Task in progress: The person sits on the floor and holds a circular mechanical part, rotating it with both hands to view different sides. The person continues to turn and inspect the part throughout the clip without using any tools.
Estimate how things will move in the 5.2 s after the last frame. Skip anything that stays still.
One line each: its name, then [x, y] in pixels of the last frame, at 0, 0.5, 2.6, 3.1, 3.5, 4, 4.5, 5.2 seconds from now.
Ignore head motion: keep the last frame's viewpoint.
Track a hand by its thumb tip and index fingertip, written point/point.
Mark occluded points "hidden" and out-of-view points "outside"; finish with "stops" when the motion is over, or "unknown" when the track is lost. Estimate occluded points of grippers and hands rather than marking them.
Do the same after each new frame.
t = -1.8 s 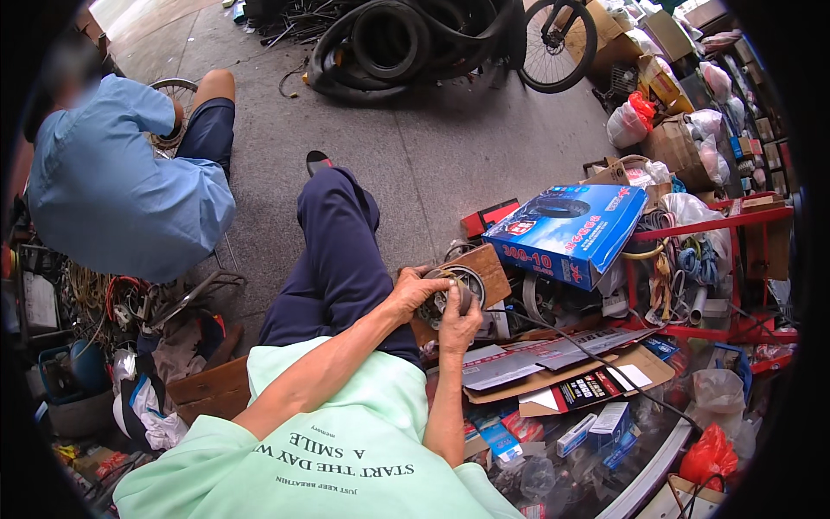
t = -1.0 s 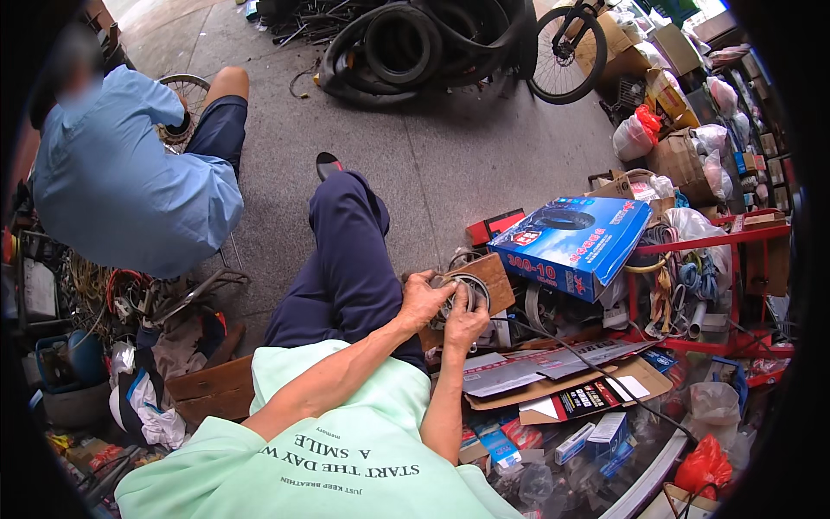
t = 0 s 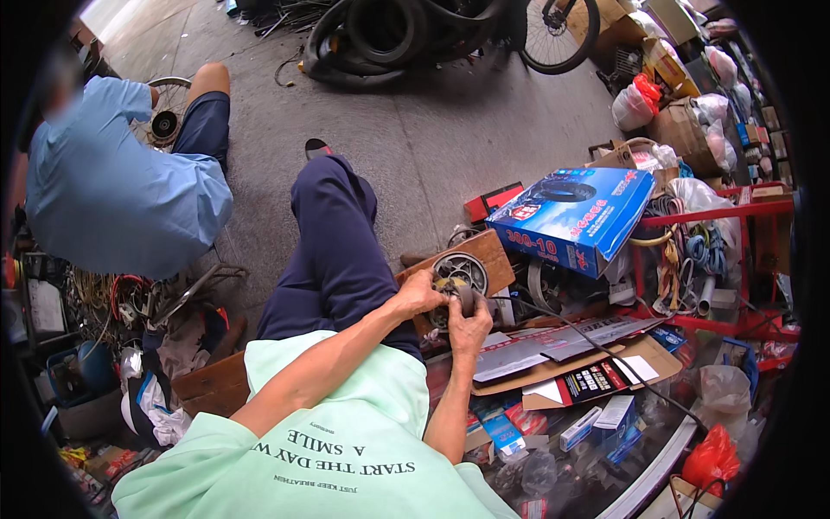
left hand: [451, 301]/[441, 278] [436, 285]/[433, 265] [438, 277]/[424, 269] [440, 276]/[434, 266] [443, 275]/[435, 267] [441, 275]/[433, 265] [439, 282]/[435, 266] [438, 287]/[436, 269]
right hand: [455, 296]/[470, 290] [444, 295]/[457, 277] [445, 301]/[454, 282] [442, 296]/[450, 277] [439, 296]/[449, 278] [442, 292]/[451, 276] [444, 298]/[472, 281] [459, 325]/[477, 308]

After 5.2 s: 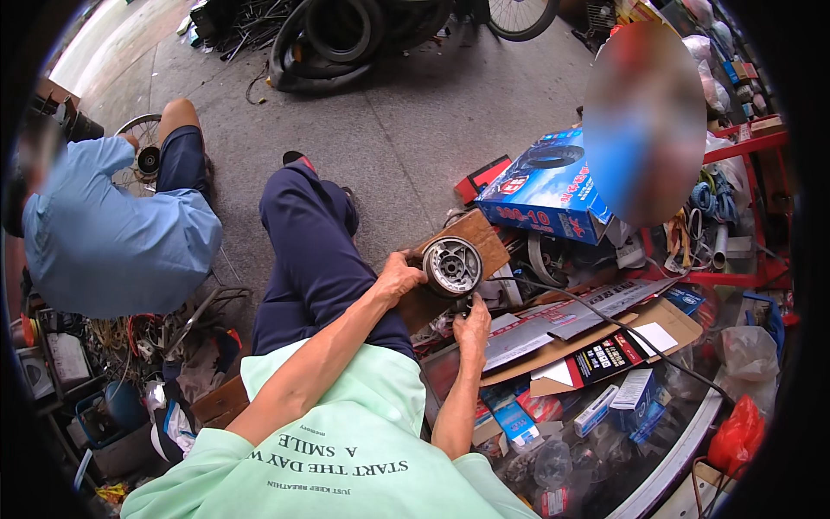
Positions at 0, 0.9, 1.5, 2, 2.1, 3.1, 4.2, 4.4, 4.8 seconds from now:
left hand: [428, 278]/[424, 260] [440, 265]/[438, 256] [432, 268]/[430, 256] [437, 263]/[423, 252] [440, 262]/[421, 250] [445, 249]/[436, 267] [456, 279]/[445, 269] [455, 283]/[444, 272] [451, 281]/[439, 272]
right hand: [458, 314]/[475, 293] [470, 279]/[480, 272] [433, 276]/[455, 257] [448, 269]/[460, 259] [455, 267]/[464, 258] [460, 254]/[466, 249] [470, 237]/[469, 256] [466, 236]/[468, 261] [457, 237]/[464, 253]

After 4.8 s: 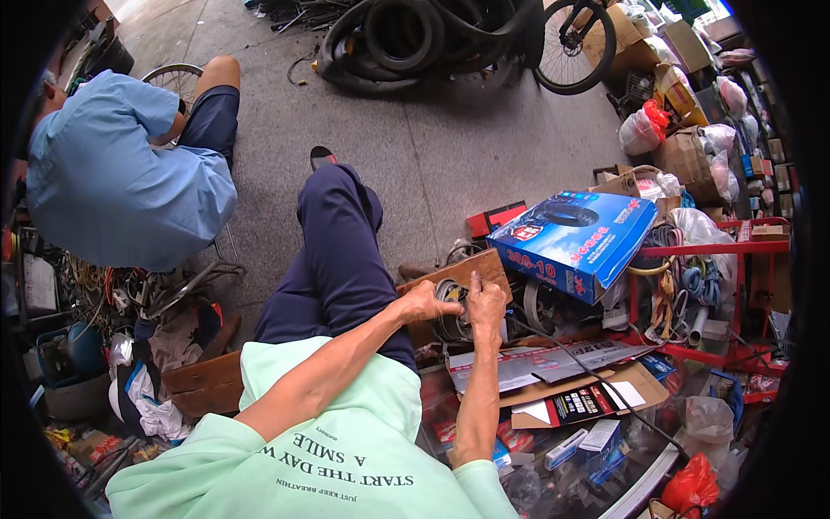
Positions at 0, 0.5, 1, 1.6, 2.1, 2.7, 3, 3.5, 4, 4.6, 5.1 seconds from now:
left hand: [462, 311]/[448, 300] [457, 312]/[445, 296] [462, 313]/[453, 294] [463, 311]/[457, 295] [464, 310]/[456, 294] [462, 310]/[455, 293] [460, 307]/[452, 293] [460, 315]/[449, 298] [454, 322]/[437, 299] [460, 312]/[435, 297] [460, 315]/[431, 307]
right hand: [475, 272]/[475, 287] [472, 275]/[474, 292] [477, 274]/[478, 283] [482, 270]/[483, 274] [480, 264]/[483, 269] [484, 261]/[482, 268] [478, 259]/[475, 267] [473, 267]/[472, 285] [478, 291]/[474, 303] [483, 307]/[484, 311] [471, 310]/[474, 298]

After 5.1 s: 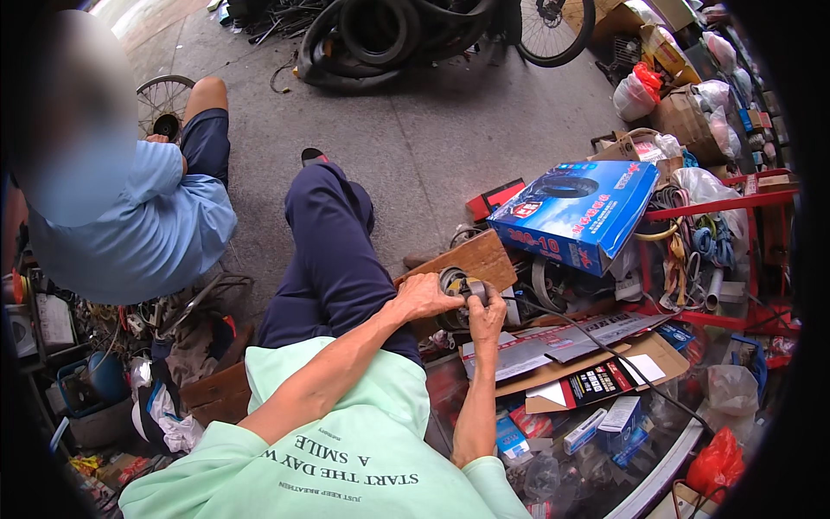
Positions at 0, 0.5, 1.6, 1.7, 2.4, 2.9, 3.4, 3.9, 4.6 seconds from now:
left hand: [462, 301]/[433, 295] [461, 304]/[434, 297] [459, 305]/[433, 296] [458, 302]/[429, 286] [457, 299]/[427, 272] stops
right hand: [472, 295]/[475, 282] [470, 291]/[477, 283] [477, 268]/[480, 281] [475, 267]/[478, 280] [473, 256]/[473, 274] [468, 269]/[473, 280] [463, 268]/[472, 271] [468, 260]/[475, 261] [465, 252]/[467, 265]

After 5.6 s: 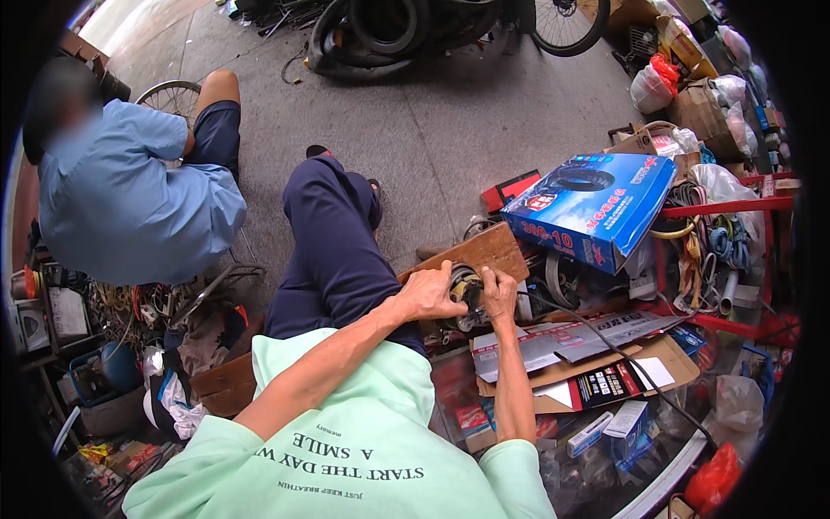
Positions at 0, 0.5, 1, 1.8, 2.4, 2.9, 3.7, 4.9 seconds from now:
round metal drum brake assembly: [464, 296] [471, 303] [475, 305] [464, 291] [461, 294] [462, 297] [450, 290] [448, 286]
left hand: [462, 305]/[443, 273] [465, 315]/[450, 281] [467, 319]/[458, 284] [465, 300]/[445, 274] [467, 293]/[439, 278] [465, 297]/[439, 279] [457, 290]/[433, 280] [442, 282]/[420, 264]
right hand: [486, 266]/[485, 277] [497, 282]/[493, 293] [503, 293]/[494, 301] [495, 271]/[492, 287] [486, 260]/[488, 277] [487, 270]/[486, 281] [469, 265]/[480, 279] [477, 252]/[475, 283]

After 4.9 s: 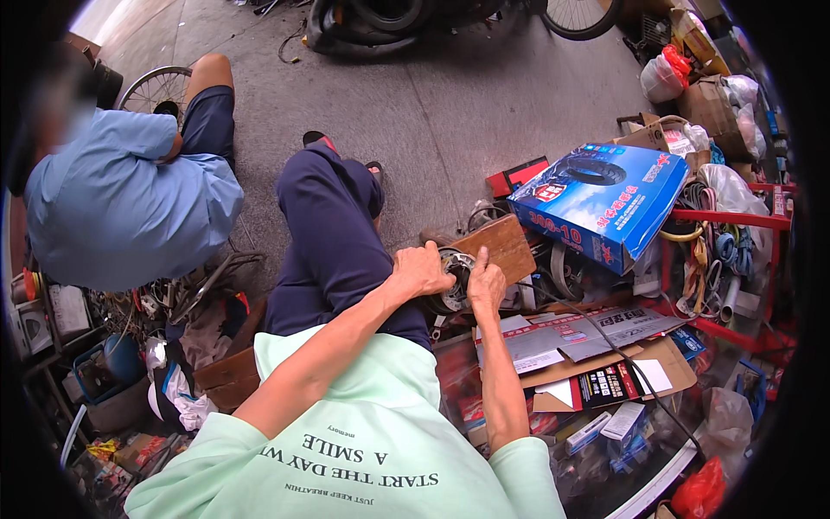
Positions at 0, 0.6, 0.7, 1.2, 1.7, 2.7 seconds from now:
right hand: [484, 245]/[480, 274] [469, 256]/[485, 274] [463, 256]/[483, 272] [452, 254]/[477, 267] [467, 251]/[486, 266] [477, 258]/[481, 283]

